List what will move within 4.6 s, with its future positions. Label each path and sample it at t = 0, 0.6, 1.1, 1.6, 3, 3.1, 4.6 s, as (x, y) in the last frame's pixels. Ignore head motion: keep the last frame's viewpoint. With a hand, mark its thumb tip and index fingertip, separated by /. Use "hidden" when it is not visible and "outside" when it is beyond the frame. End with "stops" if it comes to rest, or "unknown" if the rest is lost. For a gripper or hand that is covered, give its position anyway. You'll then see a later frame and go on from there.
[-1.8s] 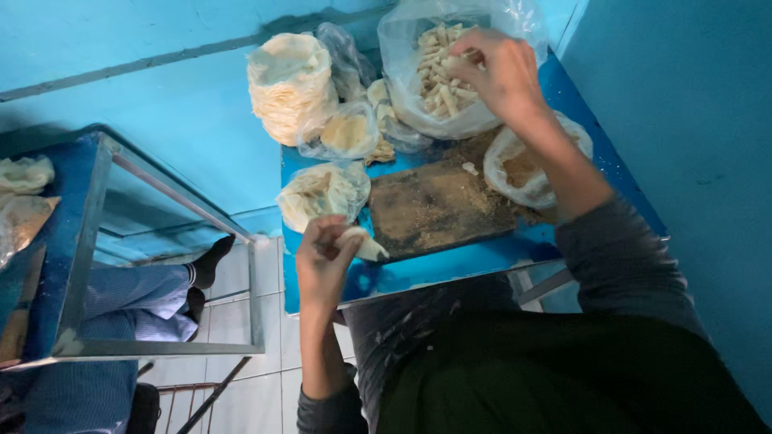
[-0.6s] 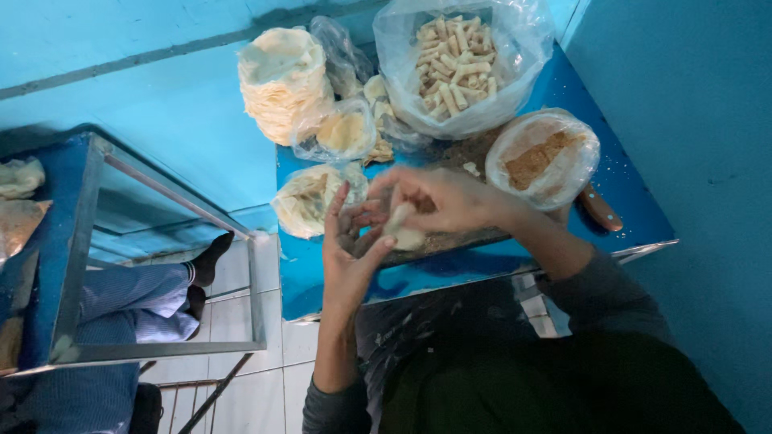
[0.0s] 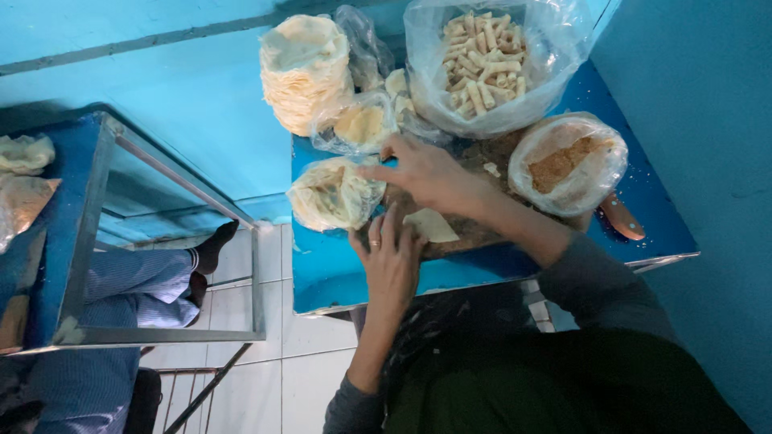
small pastry wrapper (rolled into a mini spring roll): (431, 225) (431, 225) (445, 239) stops
left hand: (419, 237)/(405, 227) (450, 257)/(428, 253) (442, 259)/(429, 258) (434, 255)/(425, 254) (431, 251)/(423, 248) (431, 251)/(425, 247) (444, 249)/(439, 244)
right hand: (397, 199)/(363, 175) (398, 199)/(384, 195) (450, 232)/(442, 231) (466, 249)/(450, 223) (503, 215)/(518, 201) (465, 237)/(474, 218) (468, 242)/(469, 212)

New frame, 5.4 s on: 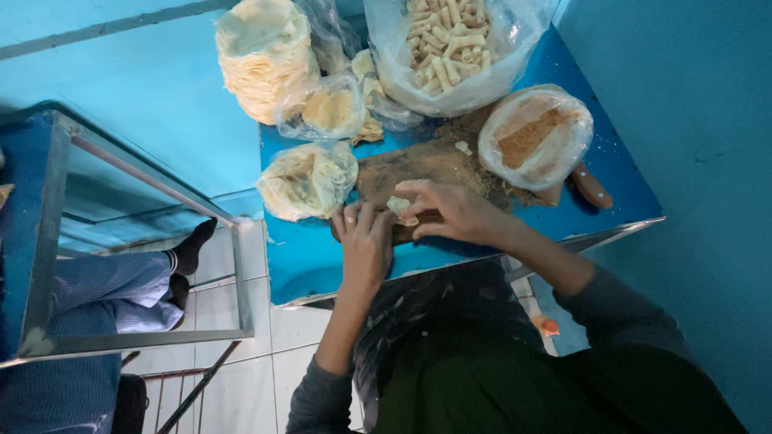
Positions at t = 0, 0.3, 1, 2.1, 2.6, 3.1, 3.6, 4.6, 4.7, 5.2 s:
small pastry wrapper (rolled into a mini spring roll): (402, 209) (398, 206) (394, 204) (393, 204) (395, 204) (395, 204) (391, 201) (391, 198) (386, 199) (397, 213)
left hand: (390, 222)/(390, 212) (394, 222)/(392, 214) (396, 222)/(390, 212) (393, 216)/(388, 211) (389, 211)/(384, 201) (389, 217)/(385, 209) (390, 212)/(383, 206) (331, 230)/(313, 214) (329, 237)/(314, 222) (388, 230)/(380, 206)
right hand: (416, 234)/(402, 188) (406, 211)/(401, 180) (410, 220)/(403, 208) (400, 215)/(403, 201) (404, 210)/(409, 201) (407, 215)/(407, 203) (401, 214)/(400, 200) (389, 188)/(391, 176) (393, 198)/(385, 189) (407, 215)/(400, 209)

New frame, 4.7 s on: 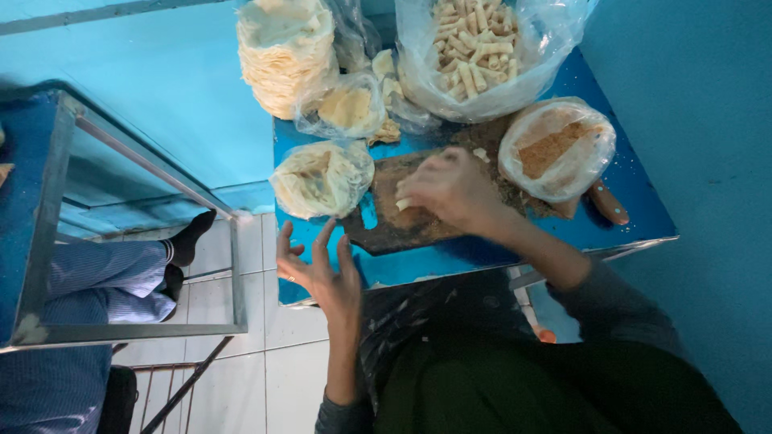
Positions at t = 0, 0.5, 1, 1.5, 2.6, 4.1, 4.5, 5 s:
small pastry wrapper (rolled into a mini spring roll): (405, 203) (415, 217) (427, 226) (417, 211) (426, 218) (424, 221) (414, 221) (316, 225)
left hand: (345, 237)/(333, 221) (407, 234)/(400, 209) (416, 231)/(411, 221) (403, 223)/(401, 215) (419, 231)/(419, 216) (421, 230)/(421, 217) (411, 232)/(403, 220) (320, 233)/(304, 226)
right hand: (413, 201)/(406, 192) (425, 219)/(418, 213) (431, 222)/(423, 212) (422, 229)/(421, 195) (435, 222)/(427, 210) (434, 222)/(426, 213) (441, 201)/(422, 181) (353, 188)/(331, 181)

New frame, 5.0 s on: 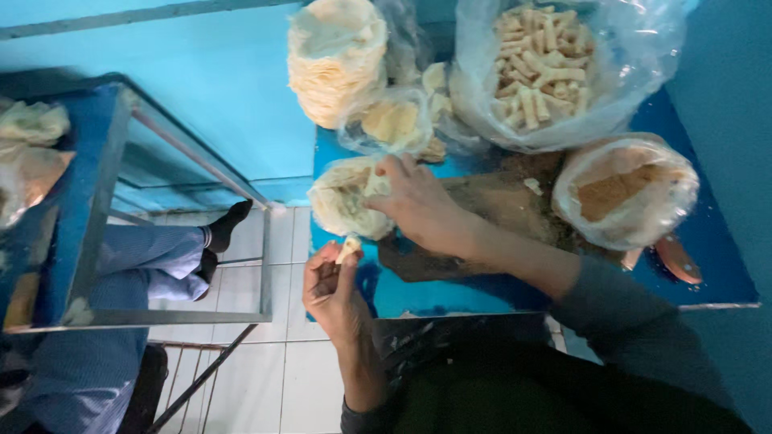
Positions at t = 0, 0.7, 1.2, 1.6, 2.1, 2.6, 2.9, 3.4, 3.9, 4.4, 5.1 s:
small pastry wrapper (rolled into a mini spring roll): (349, 248) (354, 261) (412, 253) (472, 272) (486, 270) (495, 271) (506, 259) (559, 56) hidden hidden hidden
left hand: (352, 258)/(336, 249) (358, 271)/(347, 264) (413, 263)/(404, 251) (458, 272)/(457, 258) (474, 276)/(474, 262) (492, 274)/(492, 261) (491, 266)/(497, 257) (562, 60)/(552, 43) (321, 135)/(304, 129) (339, 244)/(314, 231) (352, 241)/(321, 226)
right hand: (390, 215)/(369, 206) (418, 249)/(372, 247) (482, 264)/(459, 244) (488, 283)/(498, 267) (515, 289)/(516, 285) (514, 275)/(520, 266) (545, 248)/(589, 203) (556, 263)/(588, 237) (536, 261)/(541, 260) (484, 205)/(477, 191) (412, 121)/(403, 108)

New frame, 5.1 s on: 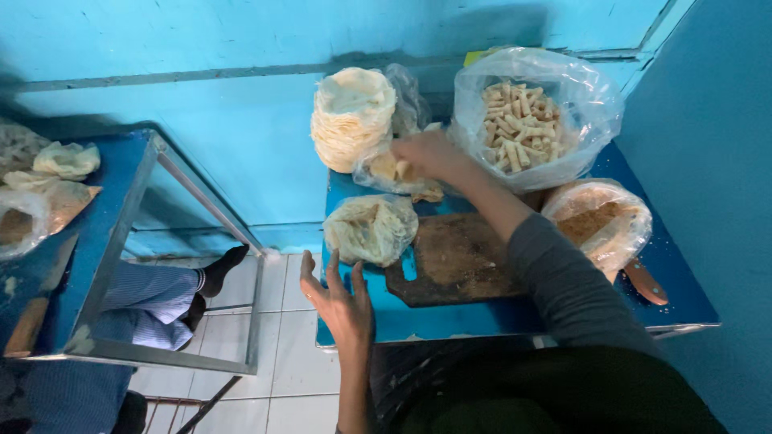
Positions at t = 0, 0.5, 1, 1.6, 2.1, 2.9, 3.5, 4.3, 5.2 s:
small stack of cut pastry wrappers: (392, 166) (408, 202) (412, 270) (524, 239) (506, 229) (517, 247) (378, 292) (522, 257) (451, 288)
left hand: (360, 267)/(333, 251) (369, 271)/(345, 257) (408, 280)/(410, 276) (407, 300)/(412, 282) (384, 304)/(386, 286) (401, 296)/(391, 281) (330, 341)/(319, 331) (444, 296)/(433, 269) (449, 294)/(435, 272)
right hand: (410, 168)/(403, 157) (417, 200)/(410, 181) (482, 269)/(479, 224) (537, 242)/(538, 220) (503, 246)/(509, 229) (525, 270)/(528, 253) (385, 307)/(377, 290) (546, 269)/(546, 242) (478, 290)/(474, 262)

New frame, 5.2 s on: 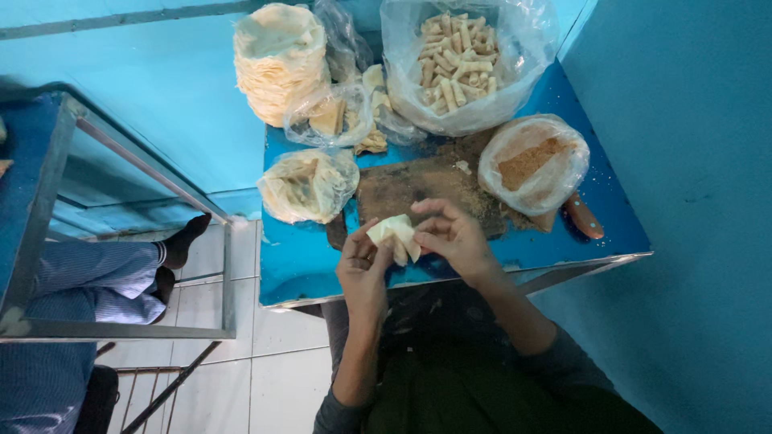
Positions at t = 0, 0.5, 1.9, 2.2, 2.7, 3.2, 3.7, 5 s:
small stack of cut pastry wrappers: (394, 236) (333, 255) (347, 257) (327, 258) (319, 262) stops
single wedge-shaped pastry wrapper: hidden (408, 190) (399, 205) (399, 205) (399, 205) hidden hidden (399, 201)
single wedge-shaped pastry wrapper: hidden hidden (440, 217) (401, 228) (411, 218) stops
left hand: (390, 243)/(377, 221) (328, 260)/(294, 238) (342, 260)/(328, 242) (317, 263)/(305, 244) (423, 239)/(410, 222) stops
right hand: (420, 236)/(417, 208) (423, 213)/(416, 196) (454, 209)/(459, 188) (417, 242)/(407, 227) (416, 203)/(403, 174) (326, 186)/(327, 183) (325, 194)/(329, 194) (445, 205)/(403, 197)

